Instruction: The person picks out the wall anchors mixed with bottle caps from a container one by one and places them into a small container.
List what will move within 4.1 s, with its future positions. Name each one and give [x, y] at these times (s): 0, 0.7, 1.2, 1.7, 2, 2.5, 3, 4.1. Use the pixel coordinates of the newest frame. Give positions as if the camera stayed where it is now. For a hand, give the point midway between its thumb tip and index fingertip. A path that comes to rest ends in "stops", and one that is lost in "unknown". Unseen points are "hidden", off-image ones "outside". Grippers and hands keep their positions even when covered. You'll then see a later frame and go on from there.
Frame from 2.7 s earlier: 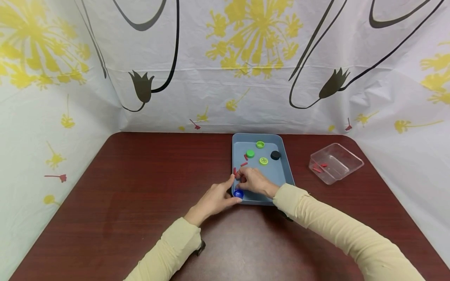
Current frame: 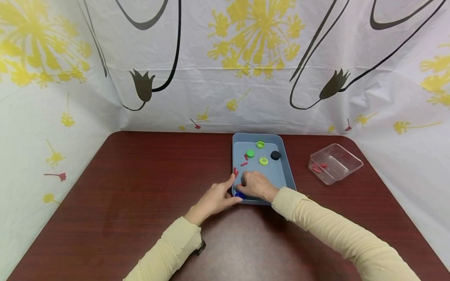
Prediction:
red wall anchor: hidden hidden hidden hidden hidden [243, 180] [252, 171] [334, 149]
right hand: [244, 187] [245, 189] [242, 186] [240, 186] [240, 186] [247, 183] [259, 174] [339, 153]

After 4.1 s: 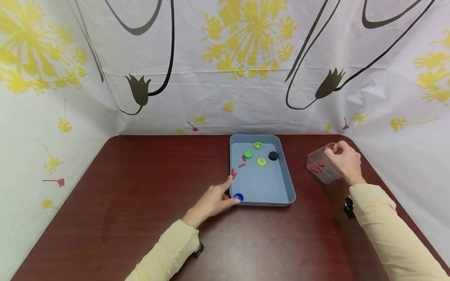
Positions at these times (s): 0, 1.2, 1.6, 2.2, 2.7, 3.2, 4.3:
red wall anchor: [330, 148] hidden hidden [330, 166] stops
right hand: [336, 152] [338, 162] [335, 158] [286, 146] [256, 157] [242, 169] [240, 175]

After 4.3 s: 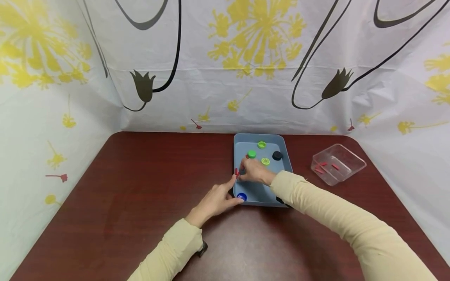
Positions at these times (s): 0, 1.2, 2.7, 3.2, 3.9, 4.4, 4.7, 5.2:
red wall anchor: [238, 175] [239, 173] [258, 157] [287, 148] [327, 151] [330, 154] [331, 155] [333, 157]
right hand: [244, 175] [242, 175] [263, 160] [293, 149] [332, 154] [334, 156] [336, 159] [337, 161]

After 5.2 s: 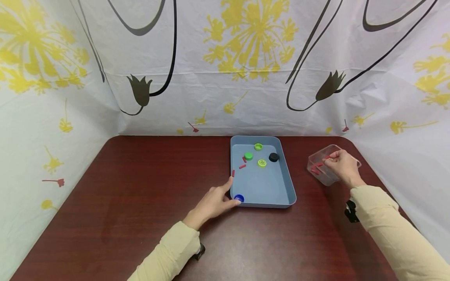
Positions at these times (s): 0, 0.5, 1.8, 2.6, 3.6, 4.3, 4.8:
red wall anchor: [328, 158] [319, 166] hidden hidden hidden hidden hidden
right hand: [332, 161] [332, 161] [253, 151] [240, 167] [239, 172] stops

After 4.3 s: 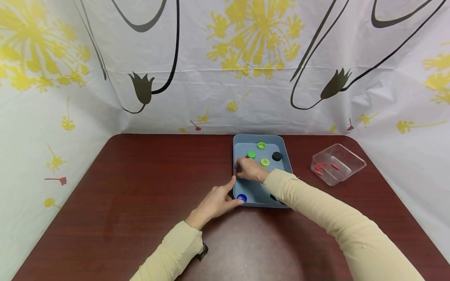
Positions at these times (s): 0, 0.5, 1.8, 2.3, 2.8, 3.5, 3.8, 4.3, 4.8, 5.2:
red wall anchor: [236, 172] [237, 172] [245, 161] [255, 150] [273, 145] [314, 145] [325, 147] [333, 150] stops
right hand: [241, 171] [241, 172] [249, 163] [260, 152] [277, 147] [319, 146] [329, 148] [337, 152] [339, 155] [338, 155]

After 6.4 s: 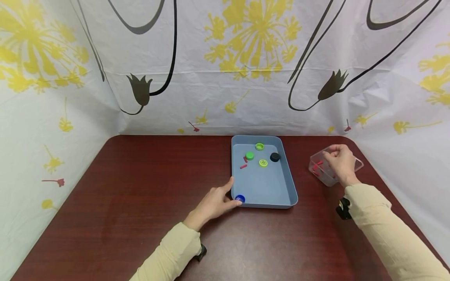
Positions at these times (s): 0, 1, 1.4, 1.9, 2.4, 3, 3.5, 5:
red wall anchor: [243, 166] [243, 166] [243, 166] [243, 166] [244, 166] [245, 166] [244, 166] [250, 160]
right hand: [332, 151] [260, 151] [251, 162] [249, 168] [247, 167] [247, 167] [246, 166] [255, 161]

